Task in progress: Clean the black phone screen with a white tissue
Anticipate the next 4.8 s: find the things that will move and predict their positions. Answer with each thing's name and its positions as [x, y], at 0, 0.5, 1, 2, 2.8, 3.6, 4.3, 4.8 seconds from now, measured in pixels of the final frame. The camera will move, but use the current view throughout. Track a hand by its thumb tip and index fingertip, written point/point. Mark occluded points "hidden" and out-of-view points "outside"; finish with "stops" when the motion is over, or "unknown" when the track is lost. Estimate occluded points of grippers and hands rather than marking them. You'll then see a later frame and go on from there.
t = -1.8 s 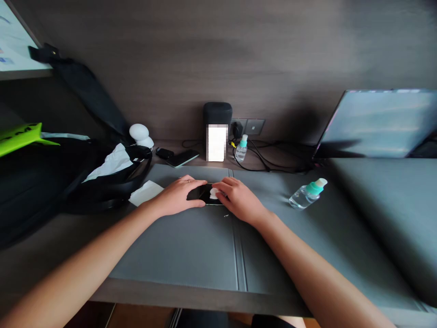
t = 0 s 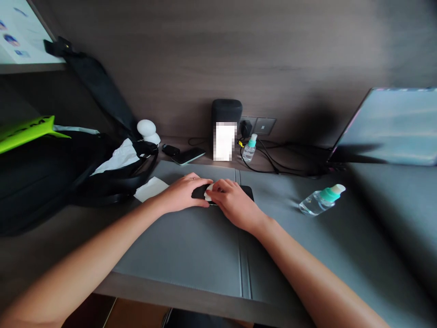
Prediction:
small crumpled white tissue: [208, 193] [211, 195] [228, 195] [221, 191] [265, 181] stops
left hand: [208, 203]/[213, 182] [207, 203]/[213, 181] [208, 203]/[213, 182] [207, 202]/[212, 182] [208, 204]/[213, 180] [197, 200]/[209, 172] [198, 193]/[209, 173] [200, 192]/[210, 174]
right hand: [213, 197]/[208, 197] [213, 196]/[210, 198] [230, 198]/[225, 199] [221, 198]/[216, 191] [258, 179]/[258, 176] [204, 205]/[202, 180] [199, 204]/[204, 183] [199, 203]/[206, 184]

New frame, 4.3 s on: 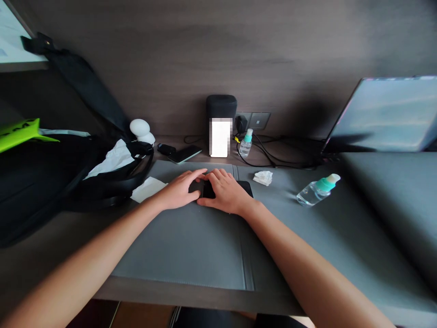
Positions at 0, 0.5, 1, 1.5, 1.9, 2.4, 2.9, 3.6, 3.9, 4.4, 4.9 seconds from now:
larger white tissue sheet: [148, 189] [148, 189] [148, 189] [148, 189] [148, 189] [164, 191] [159, 184] [226, 210] [227, 214] [231, 209] [221, 206]
clear glass screen protector: [224, 190] [224, 190] [224, 191] [223, 174] [242, 167] [248, 173] [249, 175] [256, 177] stops
left hand: [197, 192]/[207, 171] [199, 190]/[208, 172] [199, 191]/[208, 172] [198, 188]/[210, 172] [185, 173]/[192, 165] [157, 200]/[157, 191] [150, 186]/[151, 187] [222, 196]/[229, 193] [219, 198]/[224, 192] [226, 197]/[232, 202] [220, 201]/[222, 200]
right hand: [198, 202]/[203, 181] [198, 202]/[204, 183] [197, 202]/[204, 180] [221, 186]/[224, 162] [260, 160]/[260, 146] [256, 175]/[259, 155] [257, 174]/[256, 158] [238, 204]/[221, 197] [232, 204]/[221, 193] [248, 201]/[228, 196] [244, 194]/[229, 180]

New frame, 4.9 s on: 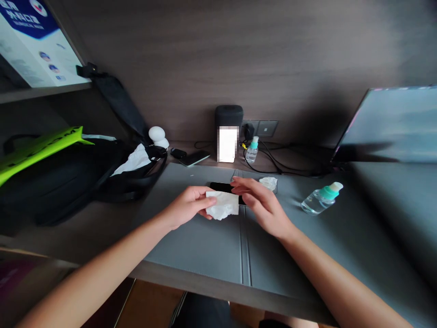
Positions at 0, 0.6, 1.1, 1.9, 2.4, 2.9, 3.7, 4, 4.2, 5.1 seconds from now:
larger white tissue sheet: [223, 205] [229, 202] [224, 204] [229, 198] [247, 177] [245, 188] [237, 192] [231, 192] [221, 193] [234, 189]
left hand: [221, 200]/[224, 200] [225, 202]/[225, 205] [220, 201]/[220, 201] [223, 196]/[224, 195] [217, 190]/[219, 177] [215, 203]/[218, 181] [214, 202]/[218, 181] [213, 203]/[218, 180] [213, 203]/[218, 180] [212, 203]/[217, 177]
right hand: [243, 195]/[231, 182] [230, 200]/[226, 205] [229, 207]/[217, 198] [230, 203]/[223, 190] [256, 180]/[250, 180] [246, 194]/[240, 196] [237, 194]/[232, 201] [231, 196]/[228, 205] [221, 196]/[220, 205] [232, 191]/[231, 199]

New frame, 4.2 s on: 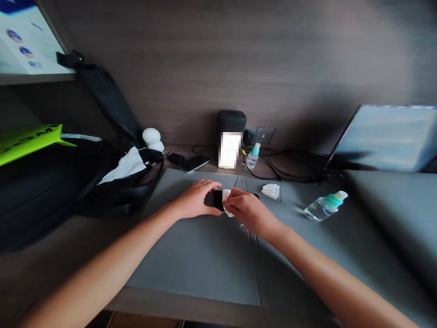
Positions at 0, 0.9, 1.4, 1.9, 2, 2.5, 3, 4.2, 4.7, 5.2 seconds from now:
larger white tissue sheet: [227, 202] [240, 198] [251, 203] [251, 201] [249, 199] [223, 193] [231, 199] [223, 195] [253, 198] [222, 194]
right hand: [228, 206]/[227, 216] [239, 201]/[238, 208] [256, 208]/[245, 203] [245, 229]/[245, 198] [241, 232]/[242, 198] [203, 236]/[217, 196] [217, 242]/[223, 202] [204, 244]/[216, 198] [243, 237]/[248, 200] [206, 243]/[216, 198]

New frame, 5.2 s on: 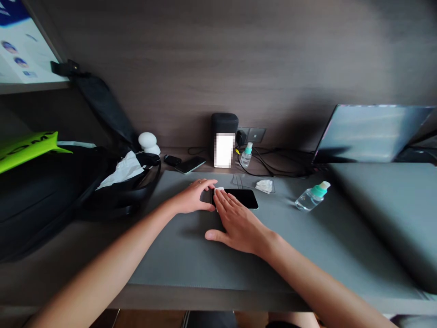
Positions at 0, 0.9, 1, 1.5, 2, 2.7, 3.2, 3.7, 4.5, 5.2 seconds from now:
larger white tissue sheet: [218, 191] [219, 192] [220, 194] [248, 196] [221, 193] [246, 197] [215, 191] [246, 199] [214, 191] [194, 182]
clear glass screen protector: [257, 185] [257, 185] [257, 185] [257, 185] [257, 185] [257, 185] [257, 185] [257, 185] [257, 185] [249, 182]
left hand: [212, 209]/[218, 183] [213, 209]/[219, 182] [213, 209]/[219, 182] [213, 209]/[219, 183] [209, 192]/[216, 180] [213, 209]/[219, 184] [213, 210]/[219, 184] [213, 209]/[219, 183] [213, 204]/[211, 170] [191, 178]/[190, 182]
right hand: [206, 238]/[213, 196] [204, 240]/[211, 197] [207, 243]/[212, 199] [240, 237]/[241, 195] [204, 241]/[210, 195] [241, 234]/[240, 197] [203, 242]/[207, 197] [243, 236]/[239, 200] [230, 197]/[216, 187] [256, 184]/[252, 172]

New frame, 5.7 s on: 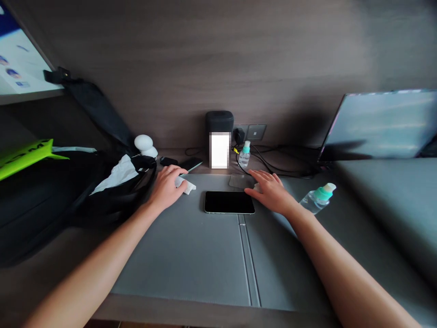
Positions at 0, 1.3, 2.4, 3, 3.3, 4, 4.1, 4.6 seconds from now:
larger white tissue sheet: [186, 185] [177, 182] stops
clear glass screen protector: [244, 182] [223, 198] [263, 252] [254, 245] [233, 200] [228, 198] [225, 195] [232, 201]
left hand: [183, 180]/[188, 174] [211, 213]/[209, 186] [219, 246]/[224, 191] [221, 253]/[229, 210] [211, 212]/[211, 184] [211, 208]/[210, 186] [210, 206]/[210, 190] [214, 216]/[216, 184]
right hand: [246, 189]/[246, 170] [232, 214]/[229, 180] [242, 207]/[209, 219] [251, 194]/[221, 235] [265, 197]/[240, 183] [243, 208]/[235, 194] [244, 205]/[236, 194] [246, 187]/[243, 203]

